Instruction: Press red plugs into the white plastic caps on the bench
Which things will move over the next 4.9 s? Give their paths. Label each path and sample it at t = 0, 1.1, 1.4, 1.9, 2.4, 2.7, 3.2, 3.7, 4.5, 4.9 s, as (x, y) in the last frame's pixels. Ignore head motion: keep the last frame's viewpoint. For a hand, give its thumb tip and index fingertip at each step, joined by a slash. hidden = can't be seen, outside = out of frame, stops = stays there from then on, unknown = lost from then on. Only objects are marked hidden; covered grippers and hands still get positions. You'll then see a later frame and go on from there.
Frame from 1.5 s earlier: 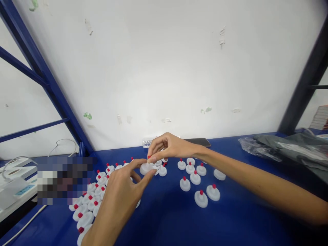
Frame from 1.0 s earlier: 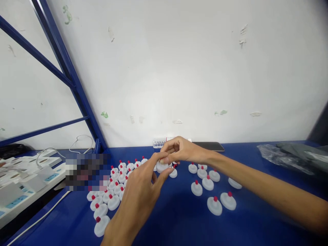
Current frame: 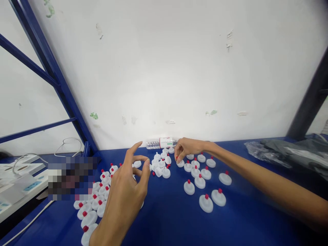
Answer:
white plastic cap: hidden (164, 152) (157, 162) (149, 162) (149, 163) (150, 165) (152, 166) (159, 164) (182, 174) (182, 174)
small red plug: hidden hidden hidden hidden hidden hidden (156, 152) (158, 155) (181, 168) (181, 168)
left hand: (148, 159)/(142, 143) (156, 163)/(149, 149) (160, 168)/(160, 155) (155, 165)/(149, 156) (155, 165)/(151, 155) (155, 166)/(151, 158) (156, 168)/(153, 162) (159, 167)/(151, 156) (154, 165)/(155, 160) (154, 165)/(155, 162)
right hand: (177, 165)/(177, 162) (165, 155)/(160, 149) (161, 157)/(153, 154) (170, 164)/(168, 163) (173, 161)/(173, 164) (167, 157)/(168, 157) (157, 159)/(153, 154) (159, 164)/(156, 159) (170, 152)/(169, 152) (174, 149)/(172, 150)

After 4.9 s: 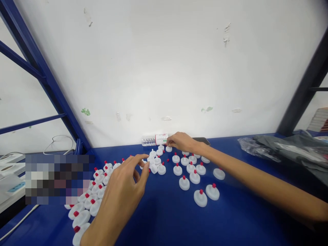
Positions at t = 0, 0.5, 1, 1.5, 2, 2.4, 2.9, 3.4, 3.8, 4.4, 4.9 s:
white plastic cap: (169, 148) (150, 161) stops
left hand: (149, 162)/(150, 159) (153, 165)/(149, 155) (152, 164)/(148, 154) stops
right hand: (170, 145)/(168, 147) (153, 151)/(150, 153) (182, 144)/(171, 146) (177, 143)/(167, 145) (175, 146)/(168, 148) (176, 145)/(169, 148) (175, 145)/(168, 147) (173, 150)/(174, 147) (174, 148)/(174, 145) (173, 149)/(174, 149) (162, 150)/(159, 150)

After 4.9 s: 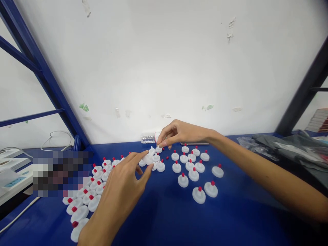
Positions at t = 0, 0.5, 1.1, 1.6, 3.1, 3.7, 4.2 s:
white plastic cap: (148, 159) (149, 158) (148, 158) (152, 160) (224, 185) stops
small red plug: (158, 145) (155, 148) (153, 148) (153, 153) (225, 182) stops
left hand: (150, 163)/(149, 151) (151, 162)/(149, 150) (151, 161)/(148, 150) (157, 163)/(157, 150) (132, 154)/(137, 148) (134, 156)/(139, 154) (135, 155)/(141, 154)
right hand: (162, 147)/(159, 147) (158, 154)/(155, 152) (157, 152)/(155, 151) (159, 156)/(152, 160) (178, 145)/(171, 145) (169, 152)/(167, 147) (167, 152)/(165, 147)

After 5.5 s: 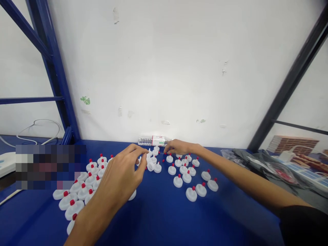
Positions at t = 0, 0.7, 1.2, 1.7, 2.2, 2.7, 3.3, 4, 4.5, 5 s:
white plastic cap: hidden hidden (158, 152) (161, 159) (164, 163) (166, 166) (210, 154) (213, 168) stops
small red plug: (165, 153) (150, 138) (148, 152) (151, 154) (155, 156) (159, 159) (211, 149) (213, 157) (215, 164) (215, 164)
white plastic cap: hidden hidden hidden hidden hidden hidden (157, 164) (157, 164) (153, 165) (156, 185)
left hand: (147, 154)/(149, 154) (154, 156)/(155, 149) (148, 154)/(150, 152) (151, 154)/(154, 153) (156, 156)/(159, 156) (163, 160)/(149, 148) (155, 151)/(149, 148) (153, 154)/(150, 154) (150, 157)/(149, 159) (146, 178)/(145, 171)
right hand: (167, 157)/(164, 154) (155, 151)/(149, 139) (161, 154)/(156, 152) (161, 154)/(163, 156) (160, 155)/(152, 151) (160, 166)/(153, 154) (208, 150)/(208, 149) (207, 153)/(206, 152) (154, 171)/(154, 163) (166, 159)/(165, 163)

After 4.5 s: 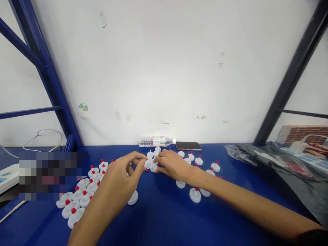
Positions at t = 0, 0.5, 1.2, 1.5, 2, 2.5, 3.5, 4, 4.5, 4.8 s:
white plastic cap: (154, 167) (157, 187) (154, 182) (152, 181) (150, 163) (157, 162) (161, 166) (161, 172) (169, 193) (170, 193)
small red plug: hidden hidden hidden hidden hidden (150, 195) (150, 195) (150, 195) (150, 195) (150, 187)
left hand: (147, 160)/(147, 162) (146, 181)/(146, 174) (142, 182)/(148, 174) (141, 182)/(151, 178) (150, 165)/(148, 161) (156, 164)/(153, 159) (167, 167)/(161, 163) (164, 175)/(164, 148) (131, 201)/(130, 203) (135, 203)/(138, 207)
right hand: (156, 172)/(155, 165) (167, 160)/(167, 164) (169, 167)/(168, 172) (165, 166)/(165, 170) (163, 165)/(163, 164) (162, 161)/(163, 159) (164, 161)/(161, 158) (162, 173)/(161, 176) (169, 195)/(170, 199) (164, 183)/(166, 184)

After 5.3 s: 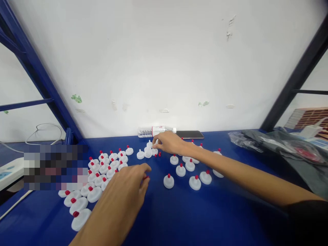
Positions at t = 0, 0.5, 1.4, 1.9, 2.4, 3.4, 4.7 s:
white plastic cap: (154, 151) (152, 157) (164, 160) (152, 164) (149, 180) stops
small red plug: (144, 167) (143, 153) (155, 153) (150, 157) (149, 164) (148, 174) (148, 174)
white plastic cap: hidden hidden hidden hidden (157, 139) (135, 156) (138, 153)
left hand: (143, 177)/(149, 179) (146, 154)/(146, 152) (159, 154)/(156, 154) (152, 159)/(154, 160) (145, 175)/(149, 179) (141, 151)/(141, 151) (143, 153)/(140, 145)
right hand: (153, 147)/(154, 146) (151, 148)/(157, 151) (155, 152)/(160, 150) (157, 142)/(158, 147) (159, 138)/(157, 136) (140, 142)/(142, 146) (149, 143)/(146, 139)

